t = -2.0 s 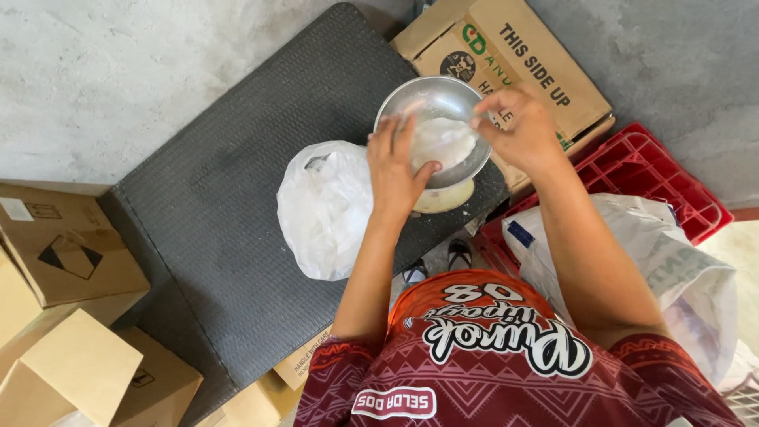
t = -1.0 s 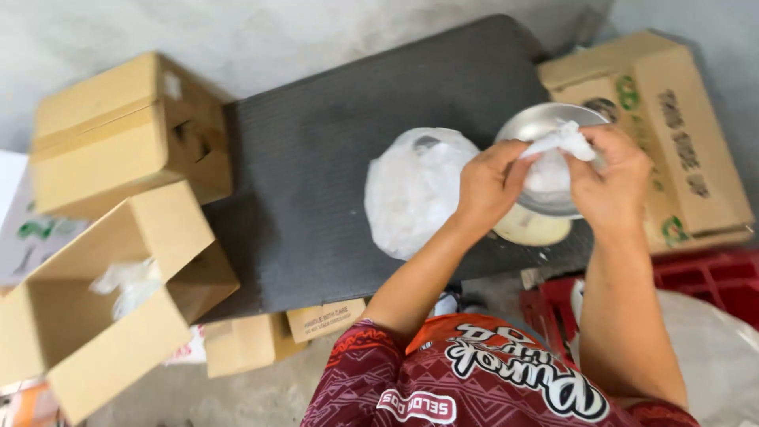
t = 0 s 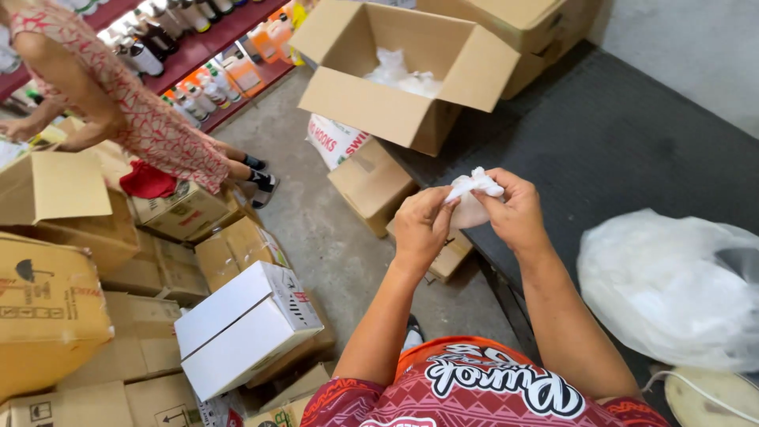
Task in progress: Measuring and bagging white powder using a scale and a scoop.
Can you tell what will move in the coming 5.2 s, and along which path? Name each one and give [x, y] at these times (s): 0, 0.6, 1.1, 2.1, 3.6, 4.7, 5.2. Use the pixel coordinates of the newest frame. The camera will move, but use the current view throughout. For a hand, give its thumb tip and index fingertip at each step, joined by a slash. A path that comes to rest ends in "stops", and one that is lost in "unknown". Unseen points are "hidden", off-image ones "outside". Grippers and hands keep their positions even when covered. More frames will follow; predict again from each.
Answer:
small filled white plastic bag: [471, 198] [393, 200] [344, 157] [353, 60] [344, 107] [359, 56] [359, 56]
left hand: [457, 198]/[454, 191] [377, 205]/[375, 198] [323, 160]/[321, 156] [347, 47]/[345, 43] [329, 101]/[332, 86] [527, 209]/[550, 199] [660, 312]/[693, 299]
right hand: [473, 190]/[472, 183] [395, 190]/[394, 182] [348, 146]/[348, 137] [365, 54]/[367, 43] [361, 99]/[361, 96] [532, 234]/[540, 234] [623, 342]/[631, 343]

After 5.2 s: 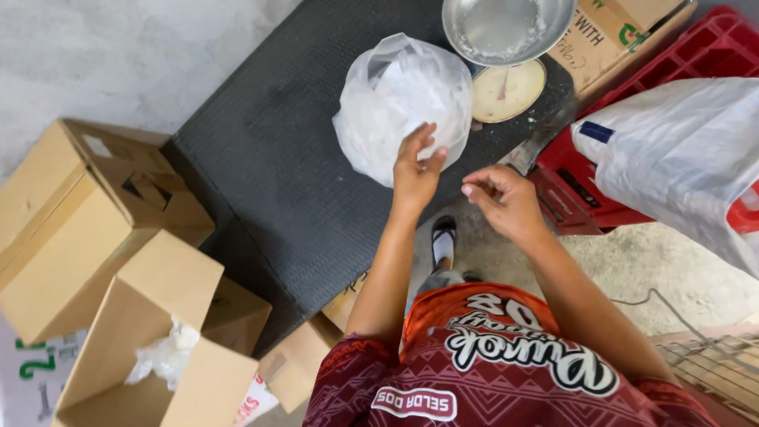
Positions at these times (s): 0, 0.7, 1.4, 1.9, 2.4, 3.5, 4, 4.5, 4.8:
thin translucent plastic bag: hidden [419, 101] [548, 181] [562, 213] [524, 211] [508, 169] [501, 64] [492, 64] [502, 80]
left hand: [443, 154]/[432, 130] [384, 115]/[389, 107] [509, 176]/[512, 177] [537, 223]/[539, 206] [487, 203]/[492, 199] [468, 159]/[470, 142] [463, 80]/[459, 64] [482, 86]/[486, 53] [474, 74]/[486, 58]
right hand: [466, 191]/[468, 184] [472, 138]/[473, 122] [622, 175]/[602, 166] [612, 212]/[607, 200] [570, 212]/[563, 204] [562, 165]/[558, 152] [553, 47]/[564, 15] [531, 48]/[544, 16] [532, 55]/[546, 15]

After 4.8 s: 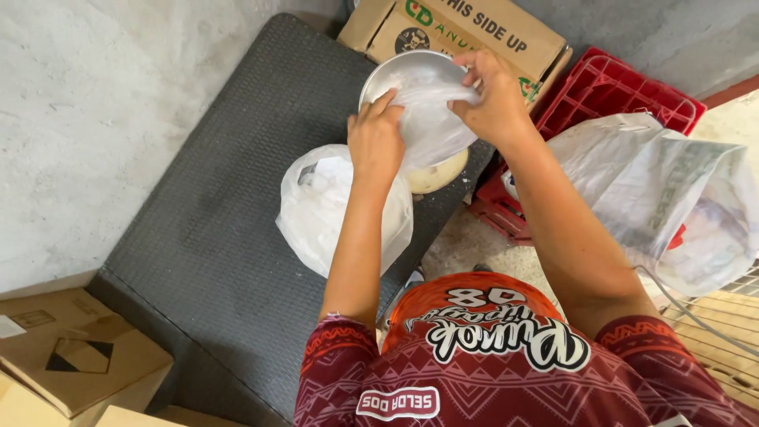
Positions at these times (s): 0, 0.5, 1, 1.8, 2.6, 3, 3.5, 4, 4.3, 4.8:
thin translucent plastic bag: [429, 119] [419, 100] [426, 107] [385, 83] stops
red plastic scoop: [676, 237] [676, 237] [676, 237] [676, 237] [661, 195] [671, 189] [641, 169] [682, 195] [736, 239] [748, 256]
large white woven sack: [650, 199] [650, 199] [650, 199] [650, 199] [689, 200] [701, 203] [696, 198] [695, 198] [677, 196] [643, 191]
left hand: [397, 125]/[405, 107] [387, 126]/[392, 100] [403, 127]/[404, 109] [681, 230]/[706, 214] [674, 232]/[686, 227] [697, 236]/[706, 235] [701, 237]/[715, 234] [700, 235]/[712, 230] [688, 236]/[705, 224] [574, 186]/[594, 168]
right hand: [449, 105]/[453, 64] [401, 138]/[395, 111] [427, 147]/[418, 133] [742, 222]/[746, 214] [660, 218]/[668, 208] [668, 204]/[682, 187] [644, 186]/[648, 179] [686, 216]/[698, 203] [745, 270]/outside outside

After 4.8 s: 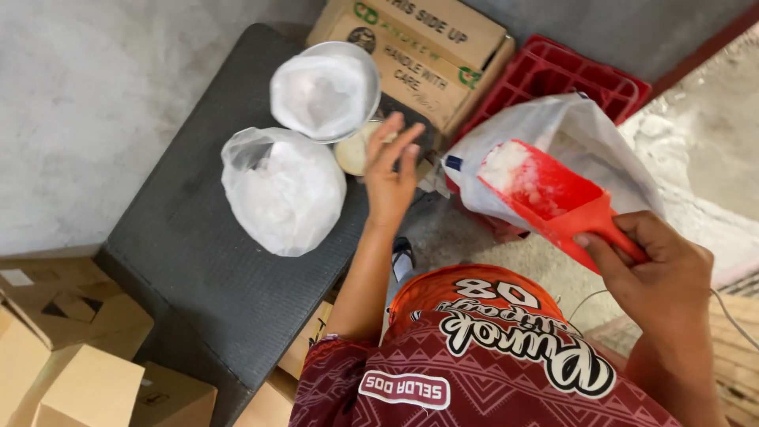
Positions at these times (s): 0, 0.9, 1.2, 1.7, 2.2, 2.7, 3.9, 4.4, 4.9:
red plastic scoop: [555, 198] [311, 84] [315, 79] [338, 76] [461, 95] [613, 199] [537, 153] [553, 171] [577, 227]
large white woven sack: [557, 160] [557, 160] [557, 160] [557, 160] [557, 160] [557, 160] [601, 181] [599, 175] [546, 177]
left hand: [412, 147]/[417, 128] [289, 121]/[282, 90] [290, 117]/[279, 85] [276, 104]/[254, 75] [418, 153]/[417, 126] [519, 193]/[519, 159] [546, 196]/[551, 162] [544, 194]/[551, 160] [526, 199]/[531, 163]
right hand: [586, 235]/[606, 230] [323, 93]/[333, 82] [328, 90]/[334, 79] [365, 89]/[380, 83] [492, 119]/[503, 119] [644, 228]/[653, 225] [541, 170]/[549, 160] [560, 188]/[570, 176] [590, 253]/[606, 251]

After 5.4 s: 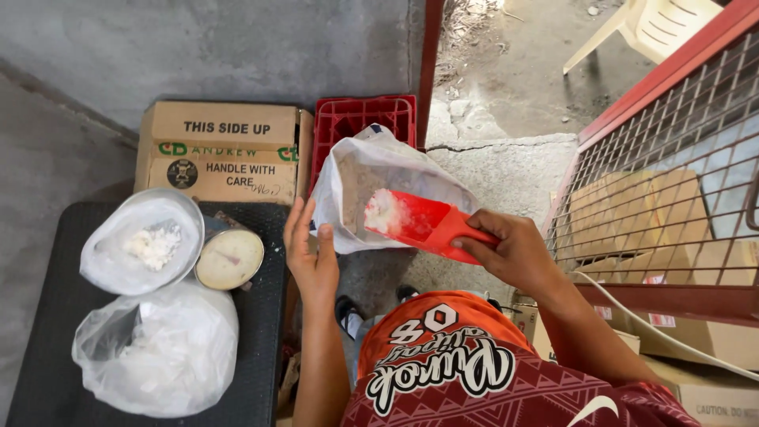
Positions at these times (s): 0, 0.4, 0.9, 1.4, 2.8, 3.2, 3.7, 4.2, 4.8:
red plastic scoop: [427, 224] [340, 246] [150, 269] [129, 244] [436, 209] [434, 168] [393, 223] [395, 218] [378, 215]
large white woven sack: [389, 192] [389, 192] [389, 192] [389, 192] [389, 192] [412, 151] [406, 181] [408, 190] [414, 183]
left hand: [328, 224]/[312, 203] [246, 281]/[221, 268] [142, 318]/[102, 313] [133, 303]/[95, 293] [374, 233]/[327, 215] [365, 153]/[351, 132] [356, 224]/[341, 209] [402, 234]/[356, 214] [360, 227]/[347, 211]
right hand: [456, 243]/[468, 230] [383, 250]/[391, 240] [177, 271]/[183, 251] [148, 250]/[146, 236] [463, 218]/[471, 205] [453, 182]/[465, 171] [411, 226]/[412, 213] [403, 226]/[406, 213] [395, 213]/[390, 210]

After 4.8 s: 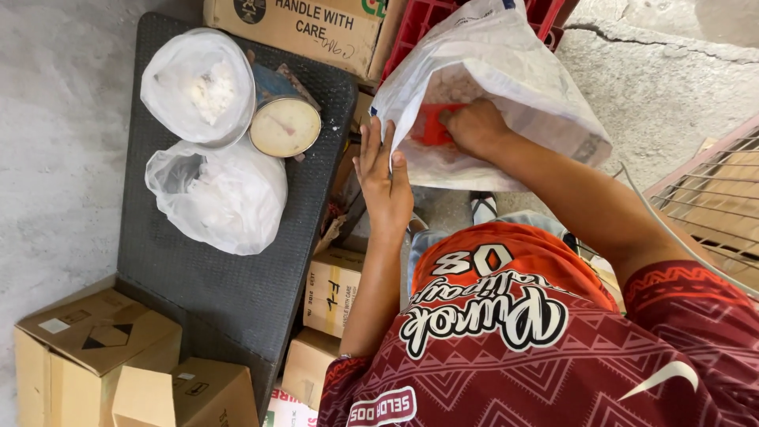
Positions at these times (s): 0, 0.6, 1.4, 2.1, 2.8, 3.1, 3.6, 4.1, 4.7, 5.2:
red plastic scoop: [434, 125] [428, 127] [484, 172] [345, 188] [159, 113] [130, 108] [134, 113] [234, 119] [496, 136] [482, 96]
large white woven sack: [486, 101] [494, 98] [455, 110] [453, 99] [453, 99] [453, 99] [453, 99] [453, 99] [453, 99] [466, 81]
left hand: [399, 151]/[392, 124] [408, 147]/[401, 122] [392, 144]/[379, 113] [213, 190]/[191, 172] [177, 157]/[156, 139] [163, 154]/[141, 135] [155, 170]/[126, 154] [186, 181]/[154, 164] [374, 177]/[366, 149] [424, 180]/[399, 144]
right hand: [454, 128]/[450, 122] [443, 136]/[446, 122] [520, 203]/[540, 186] [382, 204]/[389, 192] [173, 118]/[175, 100] [152, 99]/[152, 96] [151, 120]/[157, 105] [275, 135]/[288, 139] [534, 161]/[545, 163] [500, 113]/[503, 105]

